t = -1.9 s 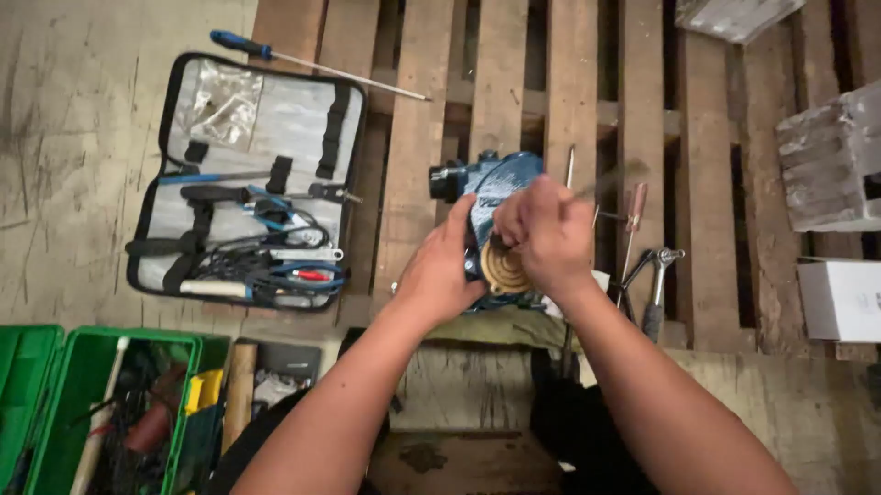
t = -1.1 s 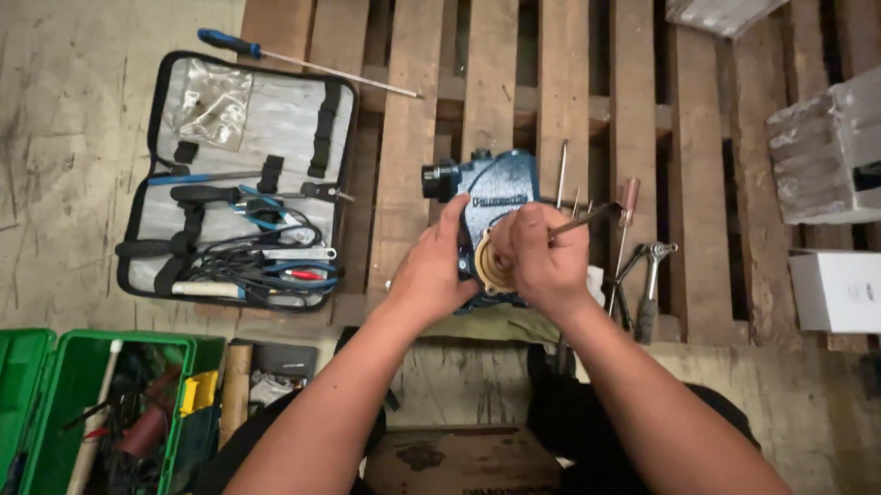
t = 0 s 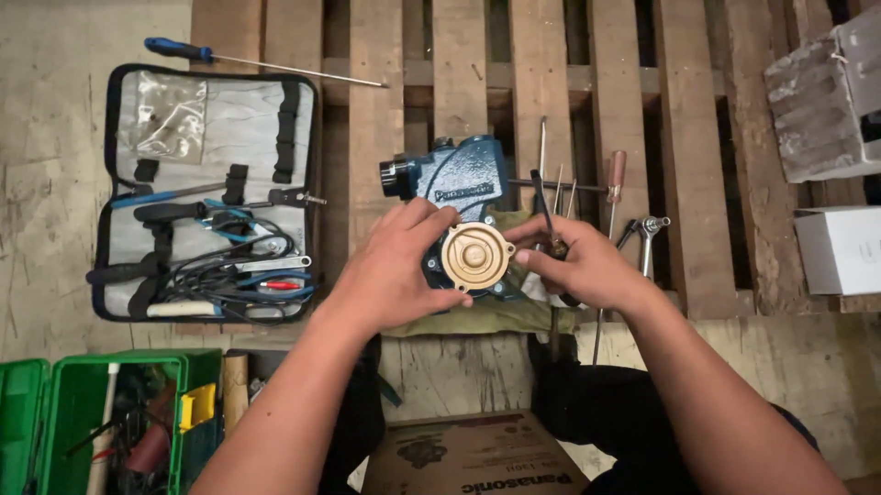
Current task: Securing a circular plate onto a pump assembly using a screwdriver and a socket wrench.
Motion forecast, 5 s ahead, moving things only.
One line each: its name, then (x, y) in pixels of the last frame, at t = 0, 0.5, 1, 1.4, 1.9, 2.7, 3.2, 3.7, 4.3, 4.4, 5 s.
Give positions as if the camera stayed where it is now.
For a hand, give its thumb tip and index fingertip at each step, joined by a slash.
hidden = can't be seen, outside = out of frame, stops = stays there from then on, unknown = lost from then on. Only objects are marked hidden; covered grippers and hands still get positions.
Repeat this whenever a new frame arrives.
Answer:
round brass cover plate: (475, 256) (477, 256) (485, 262) (496, 258) (493, 261) (472, 256) stops
brown-handled flat screwdriver: (551, 231) (552, 233) (558, 268) (528, 262) (509, 300) stops
chrome ratchet socket wrench: (647, 250) (647, 250) (647, 250) (647, 250) (652, 245) (555, 273) (517, 281) (506, 302) (500, 297) (524, 286) (533, 276)
left hand: (463, 306)/(457, 223) (465, 307)/(457, 221) (490, 293)/(499, 226) (511, 278)/(514, 224) (509, 283)/(506, 220) (447, 305)/(430, 169) (435, 290)/(407, 164) (427, 283)/(408, 163) (433, 286)/(417, 168) (447, 301)/(433, 184) (474, 300)/(460, 223)
right hand: (517, 255)/(507, 234) (540, 253)/(527, 229) (538, 287)/(538, 233) (515, 298)/(515, 271) (631, 248)/(643, 246) (572, 325)/(574, 295) (529, 322)/(528, 291) (517, 336)/(520, 308) (520, 329)/(517, 308) (537, 323)/(536, 299) (544, 309)/(544, 289)

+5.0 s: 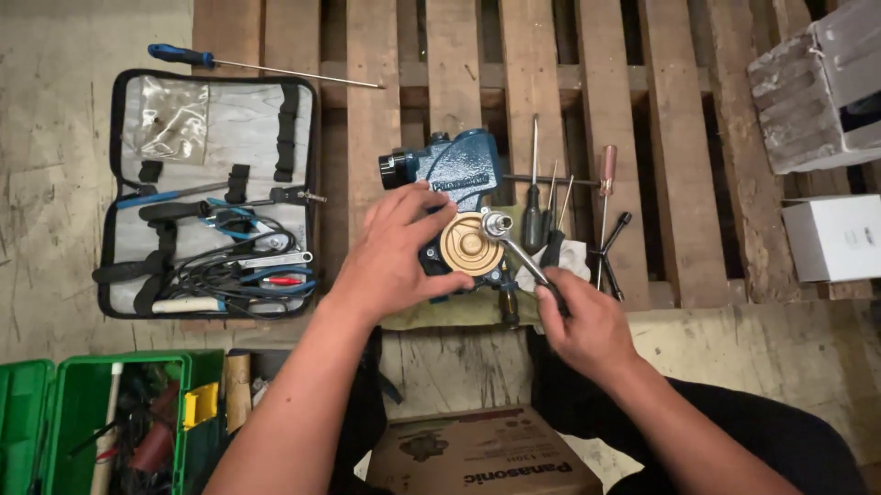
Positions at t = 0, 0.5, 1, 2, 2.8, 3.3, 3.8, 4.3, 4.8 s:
chrome ratchet socket wrench: (529, 264) (530, 257) (523, 230) (519, 213) (527, 197) (535, 209) (538, 196) stops
left hand: (472, 287)/(458, 213) (473, 288)/(457, 213) (465, 297)/(440, 190) (443, 295)/(442, 211) (453, 290)/(456, 214) (450, 284)/(458, 212) (441, 297)/(460, 213) (452, 289)/(451, 203) (464, 296)/(451, 215)
right hand: (540, 296)/(540, 277) (540, 295)/(536, 273) (540, 266)/(537, 243) (523, 258)/(526, 243) (502, 253)/(519, 240) (507, 253)/(524, 250) (510, 249)/(525, 239) stops

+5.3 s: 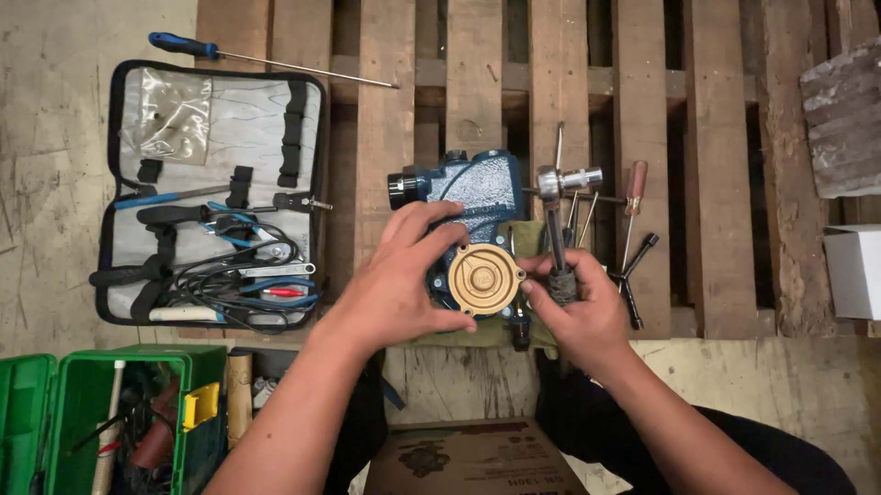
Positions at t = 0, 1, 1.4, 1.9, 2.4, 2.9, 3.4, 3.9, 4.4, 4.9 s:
chrome ratchet socket wrench: (556, 234) (578, 218) (640, 236) (581, 237) (565, 232) (569, 213) stops
left hand: (471, 334)/(467, 245) (471, 335)/(472, 243) (491, 322)/(480, 238) (488, 320)/(479, 238) (463, 310)/(451, 236) (358, 308)/(366, 290) (380, 297)/(379, 277) (387, 339)/(377, 311) (448, 300)/(440, 275) (457, 325)/(443, 317)
right hand: (525, 286)/(544, 270) (546, 269)/(567, 256) (635, 266)/(618, 265) (578, 269)/(585, 265) (554, 263)/(578, 247) (551, 309)/(565, 291) (605, 413)/(603, 383) (476, 332)/(478, 251) (524, 282)/(515, 251) (522, 284)/(519, 267)

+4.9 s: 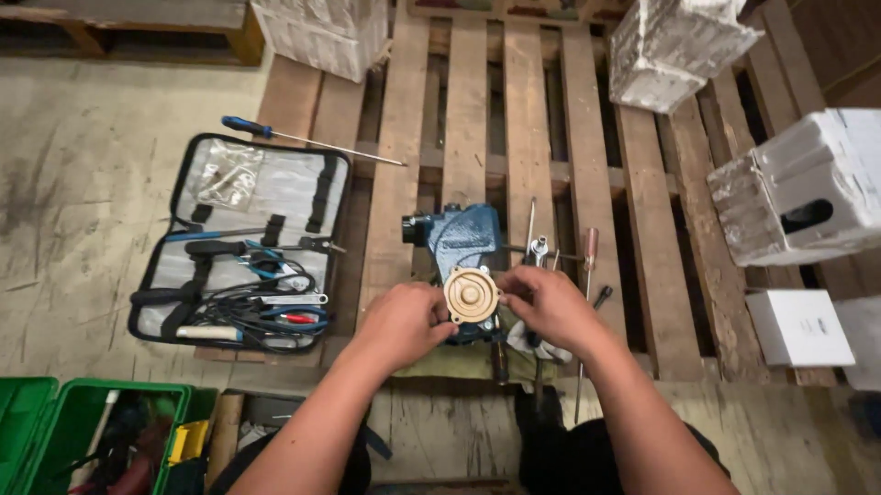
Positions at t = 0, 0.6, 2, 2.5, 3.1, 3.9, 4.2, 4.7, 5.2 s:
small metal bolt: hidden hidden hidden hidden hidden (522, 273) (517, 268) (461, 272) (501, 290)
left hand: (450, 331)/(439, 326) (460, 328)/(445, 333) (366, 319)/(365, 303) (365, 323)/(373, 320) (408, 267)/(403, 268) (483, 330)/(488, 274) (494, 315)/(498, 260) (460, 284)/(464, 265) (488, 324)/(496, 279)
right hand: (502, 302)/(499, 290) (502, 305)/(498, 294) (509, 309)/(500, 294) (524, 299)/(512, 286) (525, 272)/(519, 260) (525, 277)/(521, 264) (518, 269)/(517, 260) (469, 276)/(469, 266) (507, 298)/(501, 291)

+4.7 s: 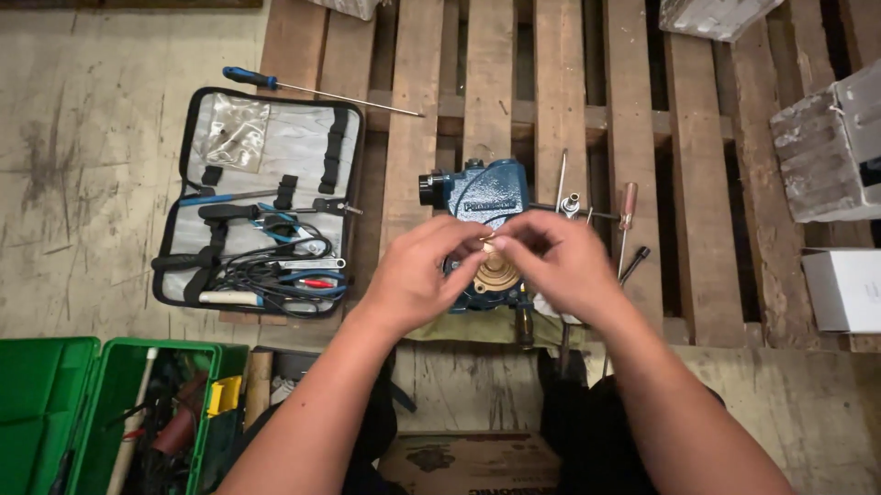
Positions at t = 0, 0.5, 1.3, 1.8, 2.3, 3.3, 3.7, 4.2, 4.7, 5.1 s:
small metal bolt: (487, 241) (530, 259) (524, 262) (523, 261) hidden hidden hidden hidden hidden hidden
left hand: (486, 255)/(491, 234) (515, 294)/(525, 246) (516, 303)/(517, 240) (515, 304)/(517, 241) (515, 301)/(518, 239) (395, 294)/(396, 284) (386, 277)/(389, 276) (378, 295)/(381, 295) (386, 297)/(391, 290) (383, 293)/(382, 287)
right hand: (496, 245)/(496, 234) (538, 267)/(531, 260) (529, 263)/(534, 260) (523, 269)/(526, 254) (523, 265)/(526, 250) (524, 264)/(544, 264) (521, 263)/(539, 269) (523, 265)/(539, 263) (522, 264)/(533, 262) (519, 266)/(532, 264)

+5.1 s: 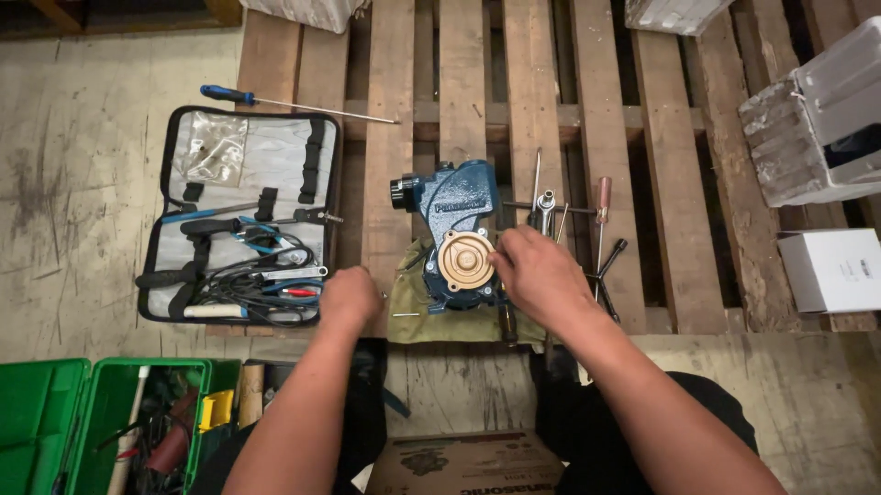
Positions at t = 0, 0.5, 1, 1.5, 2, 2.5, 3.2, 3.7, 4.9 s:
left hand: (364, 297)/(363, 291) (436, 232)/(445, 222) (449, 243)/(456, 241) (444, 238)/(458, 235) (453, 240)/(463, 233) (454, 242)/(462, 231) (446, 242)/(466, 227) (454, 236)/(461, 220) (454, 241)/(460, 225)

